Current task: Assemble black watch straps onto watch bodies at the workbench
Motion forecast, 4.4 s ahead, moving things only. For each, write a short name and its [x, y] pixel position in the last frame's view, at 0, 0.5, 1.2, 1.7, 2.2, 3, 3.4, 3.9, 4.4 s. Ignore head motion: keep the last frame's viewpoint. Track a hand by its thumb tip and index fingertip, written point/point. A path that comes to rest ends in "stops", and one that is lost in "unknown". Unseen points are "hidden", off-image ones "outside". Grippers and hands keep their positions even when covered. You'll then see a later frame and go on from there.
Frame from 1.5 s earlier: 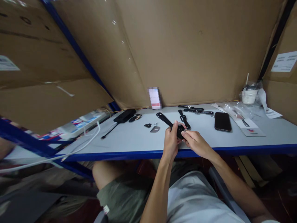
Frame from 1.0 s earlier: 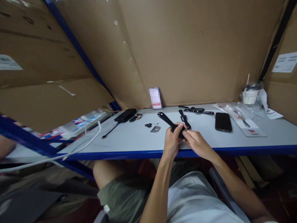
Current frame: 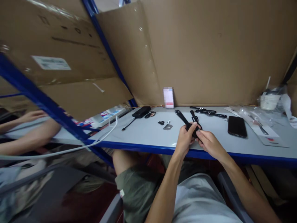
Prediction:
small silver strap connector: [168, 121] hidden hidden hidden hidden hidden hidden hidden [190, 130]
left hand: [199, 122]/[199, 128] [169, 119]/[167, 118] [169, 120]/[171, 120] [193, 127]/[195, 128] [194, 131]/[194, 130] [192, 131]/[192, 134] [192, 131]/[192, 133] [192, 130]/[192, 133] [189, 131]/[190, 133]

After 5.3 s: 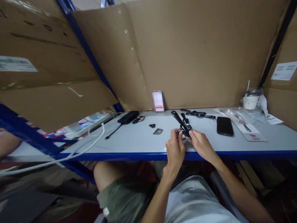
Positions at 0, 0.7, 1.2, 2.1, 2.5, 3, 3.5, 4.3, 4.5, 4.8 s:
left hand: [181, 132]/[182, 133] [177, 131]/[175, 132] [176, 130]/[175, 133] [185, 130]/[187, 132] [186, 131]/[190, 131] [184, 132]/[188, 132] [182, 130]/[183, 130] [186, 132]/[182, 140] stops

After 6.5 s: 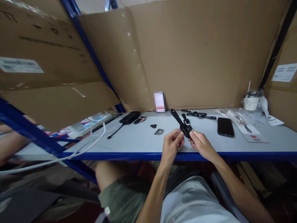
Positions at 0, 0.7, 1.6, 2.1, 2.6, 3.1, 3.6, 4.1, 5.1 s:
left hand: [186, 132]/[183, 140] [186, 132]/[184, 139] [186, 130]/[184, 129] [188, 131]/[189, 129] [186, 131]/[186, 132] [186, 130]/[187, 132] [184, 134]/[187, 135] [185, 133]/[185, 131] [185, 133]/[189, 134]

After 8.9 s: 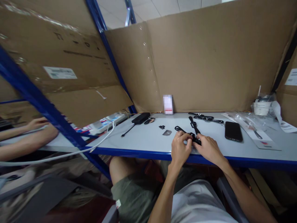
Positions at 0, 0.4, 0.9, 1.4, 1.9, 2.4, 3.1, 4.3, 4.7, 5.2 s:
left hand: [188, 139]/[194, 139] [188, 138]/[194, 134] [186, 139]/[193, 135] [186, 140]/[193, 140] [189, 138]/[193, 136] [188, 138]/[194, 135] [187, 141]/[192, 140] [195, 129]/[192, 138] [195, 132]/[192, 141] [189, 133]/[188, 133]
right hand: [194, 142]/[195, 140] [194, 142]/[195, 140] [194, 142]/[196, 140] [194, 142]/[195, 140] [194, 142]/[195, 140] [194, 143]/[195, 140] [193, 143]/[196, 142] [194, 137]/[197, 144] stops

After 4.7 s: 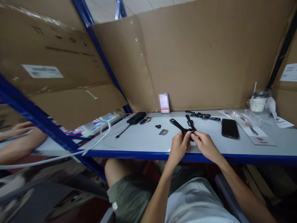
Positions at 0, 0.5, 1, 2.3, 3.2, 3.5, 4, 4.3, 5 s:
black smartwatch with strap: [188, 133] [189, 134] [189, 137] [213, 130] [197, 117] stops
black smartwatch with strap: [190, 123] [190, 123] [190, 123] [190, 123] [188, 123] [194, 127] [202, 132] [205, 134] [196, 132]
small gray square plate: [163, 132] [163, 132] [163, 132] [163, 132] [163, 132] [163, 132] [163, 132] [164, 131] [175, 136]
left hand: [191, 131]/[189, 139] [185, 131]/[184, 132] [185, 138]/[189, 137] [183, 137]/[185, 141] [184, 137]/[187, 139] [184, 137]/[187, 139] [183, 137]/[187, 139] [173, 135]/[170, 131] [175, 139]/[179, 133]
right hand: [192, 134]/[191, 141] [192, 136]/[192, 141] [190, 142]/[191, 139] [217, 135]/[217, 134] [193, 136]/[193, 129] [198, 135]/[199, 133] [204, 134]/[203, 130] [211, 137]/[213, 135] [202, 136]/[203, 133]

